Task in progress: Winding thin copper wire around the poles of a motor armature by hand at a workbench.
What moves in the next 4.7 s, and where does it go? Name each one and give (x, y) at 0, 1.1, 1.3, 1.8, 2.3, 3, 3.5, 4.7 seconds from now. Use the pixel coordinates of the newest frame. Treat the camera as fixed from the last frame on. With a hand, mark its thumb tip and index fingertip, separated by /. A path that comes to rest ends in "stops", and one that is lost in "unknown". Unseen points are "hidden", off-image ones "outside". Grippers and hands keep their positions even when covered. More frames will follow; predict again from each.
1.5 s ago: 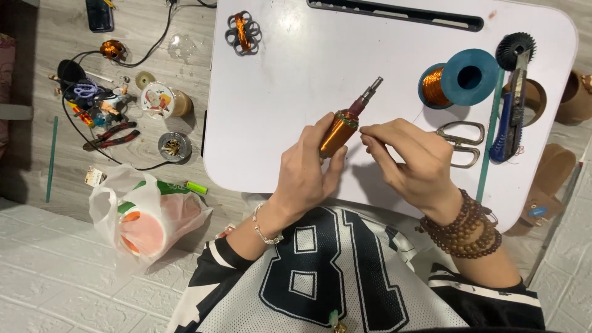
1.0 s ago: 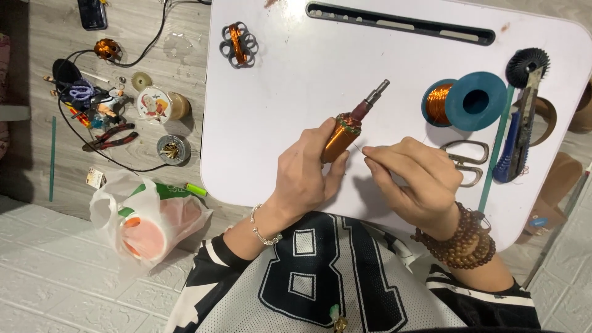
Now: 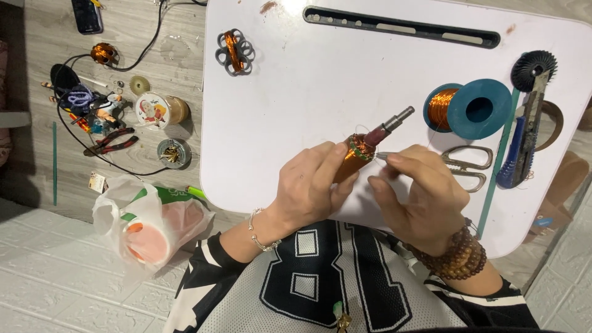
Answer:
copper-wound motor armature: (361, 150) (353, 169) (350, 162) (358, 156) (359, 151) (351, 137) (353, 134) (355, 162)
thin copper wire strand: (379, 157) (404, 156) (374, 189) (362, 174) (365, 174) (366, 160) (362, 171) (374, 166)
left hand: (357, 169)/(344, 145) (340, 195)/(333, 166) (337, 188)/(331, 159) (353, 180)/(343, 149) (351, 174)/(345, 149) (353, 156)/(346, 124) (352, 155)/(339, 119) (334, 180)/(348, 149)
right hand: (374, 174)/(391, 154) (411, 154)/(407, 159) (384, 200)/(375, 195) (358, 186)/(364, 176) (364, 178)/(368, 168) (370, 162)/(365, 158) (368, 171)/(366, 172) (380, 163)/(383, 167)

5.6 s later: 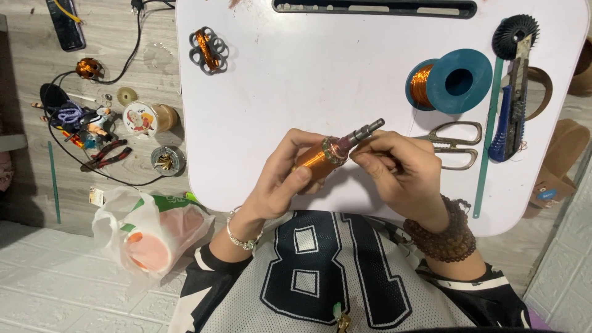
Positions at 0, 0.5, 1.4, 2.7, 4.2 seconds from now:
copper-wound motor armature: (332, 154) (335, 179) (337, 164) (324, 139) (327, 143)
left hand: (308, 170)/(328, 139) (314, 188)/(338, 166) (335, 186)/(337, 145) (319, 163)/(312, 121) (312, 163)/(326, 126)
right hand: (357, 152)/(362, 157) (349, 158)/(351, 165) (352, 169)/(356, 154) (355, 151)/(353, 157) (346, 145)/(347, 153)

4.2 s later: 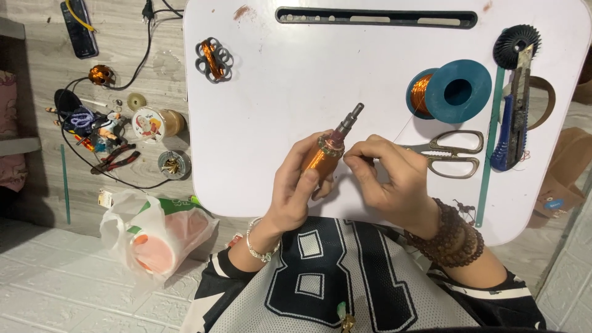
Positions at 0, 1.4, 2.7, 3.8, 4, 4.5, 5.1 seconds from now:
left hand: (314, 170)/(329, 133) (304, 170)/(329, 137) (318, 169)/(320, 126) (328, 172)/(322, 132) (331, 171)/(325, 131) (327, 174)/(315, 132) (320, 171)/(309, 132)
right hand: (347, 152)/(348, 160) (351, 154)/(351, 159) (338, 157)/(345, 154) (339, 158)/(344, 160) (335, 157)/(338, 159) (343, 166)/(344, 166) (355, 159)/(352, 164)

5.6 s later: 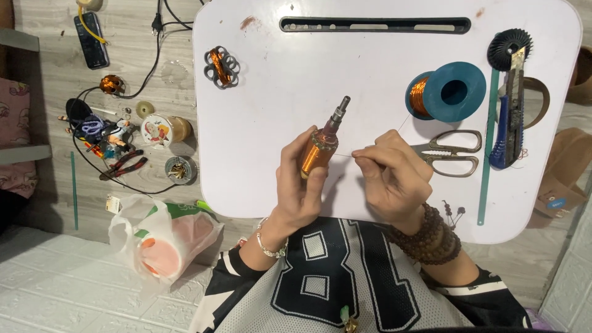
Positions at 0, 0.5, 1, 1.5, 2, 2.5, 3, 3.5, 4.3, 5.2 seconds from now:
copper-wound motor armature: (322, 146) (323, 148) (325, 150) (334, 159) (345, 172) (359, 183) (359, 176) (352, 167) (317, 161) (320, 148)
thin copper wire strand: (347, 154) (346, 155) (347, 156) (352, 158) (353, 156) (361, 164) (362, 157) (378, 129) (317, 160) (335, 163)
left hand: (316, 167)/(308, 127) (314, 172)/(316, 133) (315, 174)/(320, 135) (317, 180)/(334, 144) (326, 185)/(347, 158) (344, 195)/(360, 172) (349, 191)/(359, 158) (341, 185)/(351, 154) (316, 185)/(306, 148) (318, 168)/(310, 133)
right hand: (357, 151)/(353, 155) (354, 151)/(351, 154) (355, 154)/(352, 156) (353, 156)/(352, 158) (360, 160)/(357, 153) (366, 163)/(372, 165) (363, 159)/(371, 156) (396, 144)/(384, 125) (321, 164)/(323, 158) (341, 166)/(339, 166)

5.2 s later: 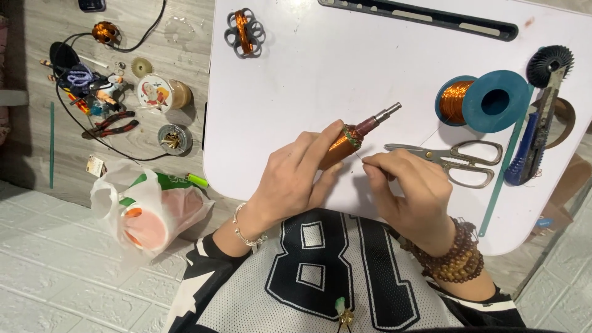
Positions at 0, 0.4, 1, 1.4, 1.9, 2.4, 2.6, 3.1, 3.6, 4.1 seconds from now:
copper-wound motor armature: (349, 141) (347, 137) (347, 144) (345, 141) (354, 147) (359, 160) (363, 170) (371, 185) (368, 189) (369, 179)
thin copper wire strand: (361, 159) (362, 156) (363, 154) (363, 149) (370, 154) (375, 147) (367, 151) (371, 161) (375, 164) (375, 156)
left hand: (341, 161)/(341, 123) (338, 158)/(340, 119) (335, 168)/(341, 125) (330, 161)/(343, 122) (332, 159)/(360, 131) (339, 167)/(368, 152) (346, 174)/(367, 162) (357, 193)/(373, 175) (354, 201)/(371, 175) (359, 195)/(369, 162)
right hand: (368, 163)/(364, 163) (370, 159)/(366, 161) (367, 156)/(367, 159) (367, 149)/(365, 153) (368, 148)/(368, 154) (372, 167)/(372, 151) (375, 165)/(373, 151) (382, 165)/(373, 156) (381, 158)/(413, 168) (380, 150)/(398, 159)

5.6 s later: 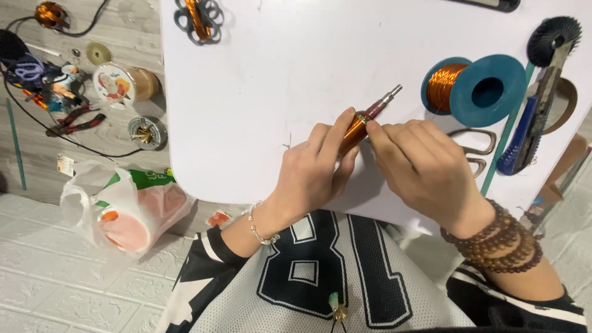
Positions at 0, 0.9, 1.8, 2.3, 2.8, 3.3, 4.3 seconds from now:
thin copper wire strand: (366, 123) (364, 121) (377, 128) (371, 130) (371, 135) (367, 137) (374, 131)
left hand: (352, 148)/(349, 112) (351, 142)/(351, 113) (355, 147)/(357, 118) (355, 145)/(357, 114) (357, 148)/(351, 116) (356, 147)/(352, 116) (356, 148)/(363, 123)
right hand: (378, 141)/(370, 125) (372, 133)/(364, 122) (387, 131)/(376, 126) (375, 133)/(368, 133) (375, 135)/(371, 133) (370, 139)/(366, 135) (375, 133)/(374, 133)

